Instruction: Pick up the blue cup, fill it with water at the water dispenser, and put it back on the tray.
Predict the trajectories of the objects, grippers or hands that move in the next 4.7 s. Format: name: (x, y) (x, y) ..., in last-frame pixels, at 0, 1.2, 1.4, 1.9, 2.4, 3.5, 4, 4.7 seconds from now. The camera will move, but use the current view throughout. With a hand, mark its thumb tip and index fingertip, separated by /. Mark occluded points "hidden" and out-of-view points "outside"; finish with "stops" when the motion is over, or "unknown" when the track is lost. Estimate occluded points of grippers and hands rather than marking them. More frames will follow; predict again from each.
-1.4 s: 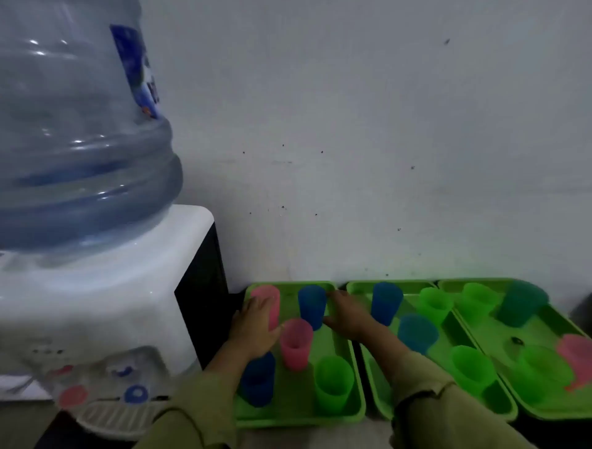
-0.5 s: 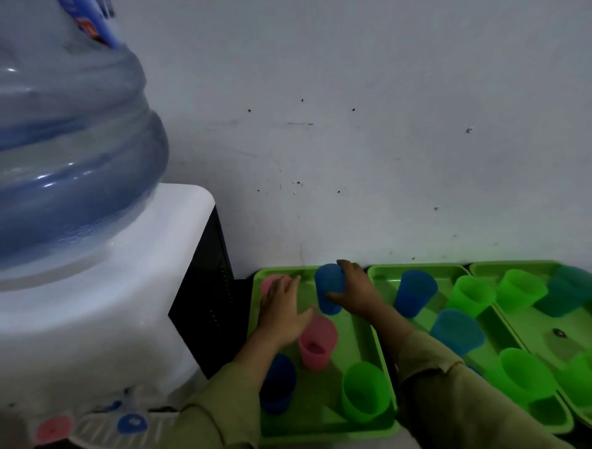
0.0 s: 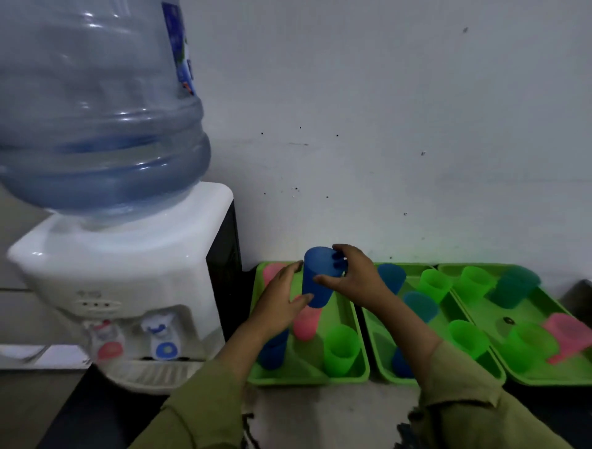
blue plastic cup: (322, 275) (179, 386) (168, 381) (171, 369) (172, 370) (171, 365) stops
blue tap lever: (166, 350) (166, 350) (166, 350) (168, 352) (165, 362) (161, 344) stops
left hand: (313, 293)/(303, 260) (146, 365)/(151, 348) (151, 350)/(155, 344) (154, 343)/(150, 346) (148, 352)/(150, 349) (86, 297)/(77, 259) (94, 295)/(81, 260) (92, 300)/(80, 260)
right hand: (314, 277)/(333, 244) (165, 395)/(193, 360) (156, 389)/(167, 363) (149, 380)/(185, 347) (148, 375)/(177, 345) (151, 376)/(195, 341) stops

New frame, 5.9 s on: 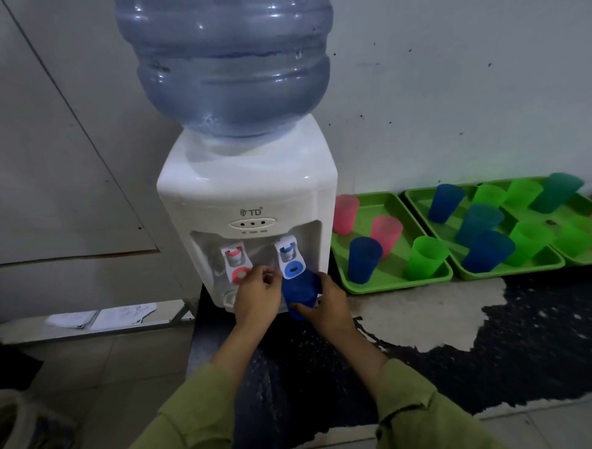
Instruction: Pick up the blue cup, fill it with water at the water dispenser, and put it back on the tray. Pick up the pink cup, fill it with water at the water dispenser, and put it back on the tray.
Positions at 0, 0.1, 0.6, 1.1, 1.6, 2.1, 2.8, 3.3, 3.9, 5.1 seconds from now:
blue plastic cup: (302, 293) (306, 294) (356, 282) (411, 195) (402, 192) (393, 201) stops
pink plastic cup: (345, 214) (345, 214) (345, 214) (345, 214) (345, 214) (345, 214) (350, 205) (380, 200) (345, 292) (290, 284)
left hand: (276, 272)/(276, 275) (275, 277)/(276, 279) (328, 284)/(327, 287) (377, 225)/(372, 226) (365, 203)/(355, 202) (359, 210)/(340, 195) (365, 201)/(338, 190) (400, 196)/(368, 173) (367, 298)/(336, 260) (310, 287)/(287, 266)
right hand: (292, 305)/(309, 278) (295, 307)/(315, 280) (346, 288)/(371, 264) (403, 199)/(422, 181) (395, 197)/(406, 180) (388, 208)/(398, 194) (394, 200)/(403, 179) (404, 177)/(399, 175) (342, 184)/(335, 180) (320, 257)/(320, 255)

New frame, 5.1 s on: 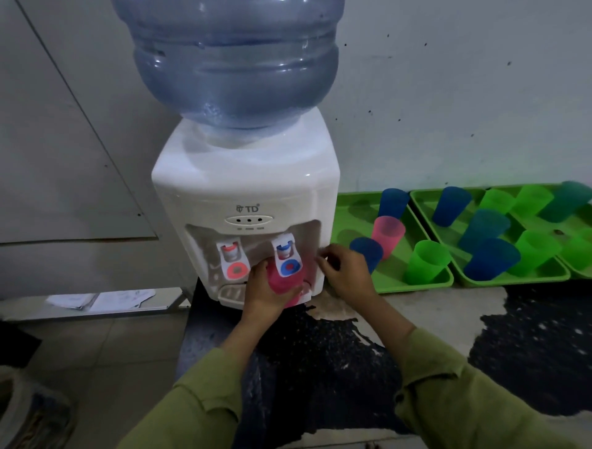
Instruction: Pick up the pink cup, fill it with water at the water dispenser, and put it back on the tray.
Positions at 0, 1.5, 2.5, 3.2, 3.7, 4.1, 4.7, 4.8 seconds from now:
pink plastic cup: (286, 281) (285, 279) (287, 278) (288, 277) (284, 282) (289, 285) (319, 300) (332, 283)
blue tap lever: (290, 267) (290, 267) (290, 267) (298, 257) (289, 274) (288, 267) stops
left hand: (305, 287)/(283, 264) (296, 294)/(276, 266) (294, 291)/(269, 262) (296, 291)/(274, 264) (297, 289)/(274, 266) (297, 296)/(277, 272) (336, 312)/(307, 284) (351, 296)/(319, 267)
right hand: (318, 257)/(318, 254) (312, 222)/(340, 179) (312, 223)/(335, 180) (307, 233)/(316, 251) (299, 265)/(303, 272) (309, 257)/(308, 263) (353, 255)/(354, 250) (369, 244)/(368, 242)

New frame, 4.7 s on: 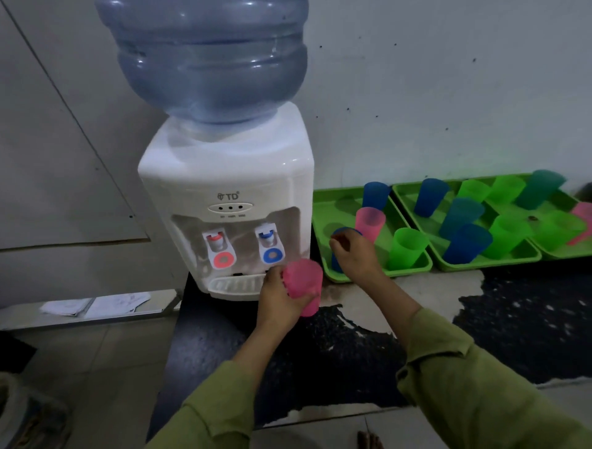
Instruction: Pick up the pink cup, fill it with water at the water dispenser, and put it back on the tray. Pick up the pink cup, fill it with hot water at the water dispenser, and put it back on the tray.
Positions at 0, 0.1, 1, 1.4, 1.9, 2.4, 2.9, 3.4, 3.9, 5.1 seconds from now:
pink plastic cup: (303, 285) (315, 268) (339, 192) (335, 203) (336, 202) (336, 207) stops
pink plastic cup: (368, 224) (368, 224) (368, 224) (368, 224) (368, 224) (372, 208) (360, 216) (285, 291) (237, 284) (227, 274)
left hand: (318, 294)/(290, 269) (331, 278)/(301, 252) (352, 194)/(327, 183) (346, 207)/(324, 195) (342, 202)/(323, 190) (353, 204)/(340, 190) (370, 235)/(350, 198) (287, 314)/(279, 278) (214, 268)/(212, 260) (205, 263)/(211, 264)
right hand: (332, 240)/(335, 237) (347, 230)/(347, 228) (389, 190)/(385, 188) (390, 202)/(388, 201) (375, 219)/(372, 199) (371, 214)/(375, 190) (355, 213)/(361, 186) (274, 305)/(290, 263) (224, 300)/(248, 267) (208, 283)/(226, 254)

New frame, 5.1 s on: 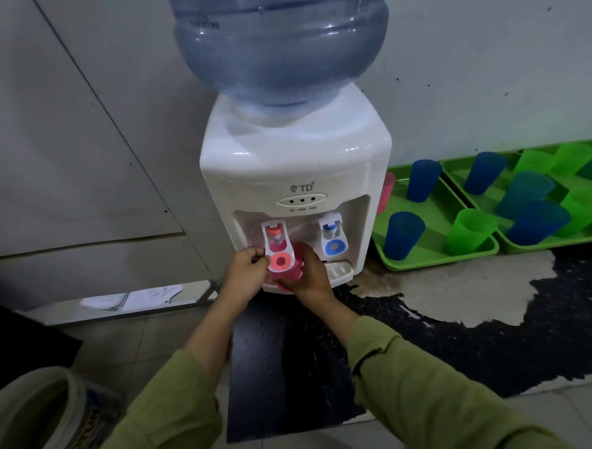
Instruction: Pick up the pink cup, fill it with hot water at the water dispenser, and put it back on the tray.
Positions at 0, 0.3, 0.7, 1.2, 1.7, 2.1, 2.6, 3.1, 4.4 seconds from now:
pink plastic cup: (289, 269) (283, 264) (283, 264) (283, 264) (283, 263) (284, 266) (286, 269) (298, 277) (454, 188)
red tap lever: (280, 262) (264, 245) (263, 245) (264, 245) (266, 246) (270, 253) (282, 255) stops
left hand: (265, 259)/(274, 261) (249, 242)/(256, 251) (250, 241)/(255, 249) (251, 240)/(257, 249) (255, 241)/(258, 250) (261, 248)/(263, 253) (269, 248)/(269, 251) (258, 258)/(261, 255) (406, 270)/(386, 253)
right hand: (271, 280)/(285, 248) (267, 282)/(289, 245) (270, 283)/(288, 246) (268, 283)/(287, 246) (270, 278)/(287, 248) (271, 281)/(288, 249) (272, 277)/(286, 249) (285, 289)/(304, 257) (454, 191)/(471, 168)

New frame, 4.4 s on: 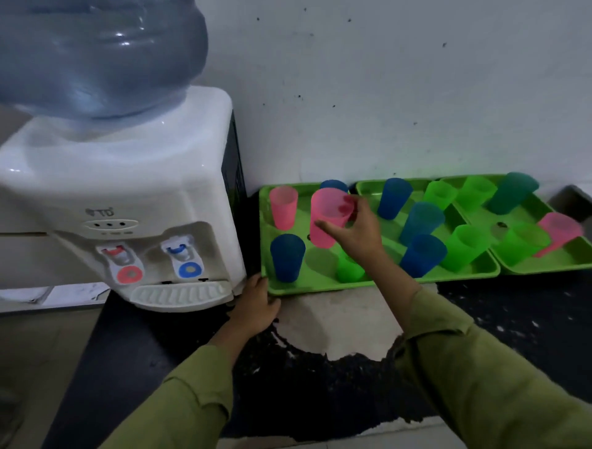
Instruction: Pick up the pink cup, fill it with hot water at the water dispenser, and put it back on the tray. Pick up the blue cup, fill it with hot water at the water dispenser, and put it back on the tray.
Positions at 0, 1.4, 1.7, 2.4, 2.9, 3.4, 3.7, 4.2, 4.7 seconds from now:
pink plastic cup: (328, 217) (323, 231) (318, 233) stops
blue plastic cup: (287, 257) (289, 253) (283, 259) (156, 321) (135, 296) (142, 288) (137, 289) (148, 286) (150, 285)
red tap lever: (130, 274) (130, 274) (130, 274) (130, 274) (130, 274) (130, 274) (130, 274) (130, 274) (97, 283)
left hand: (278, 297)/(267, 276) (304, 262)/(278, 237) (300, 266)/(270, 239) (168, 319)/(142, 294) (145, 296)/(121, 272) (152, 299)/(131, 269) (140, 298)/(122, 265) (120, 275)/(120, 283) (86, 276)/(88, 292)
right hand: (315, 223)/(342, 199) (325, 242)/(337, 209) (313, 221)/(317, 206) (216, 209)/(212, 213) (209, 215)/(207, 207) (205, 240)/(218, 220) (191, 303)/(197, 291) (128, 303)/(157, 270) (132, 303)/(159, 271)

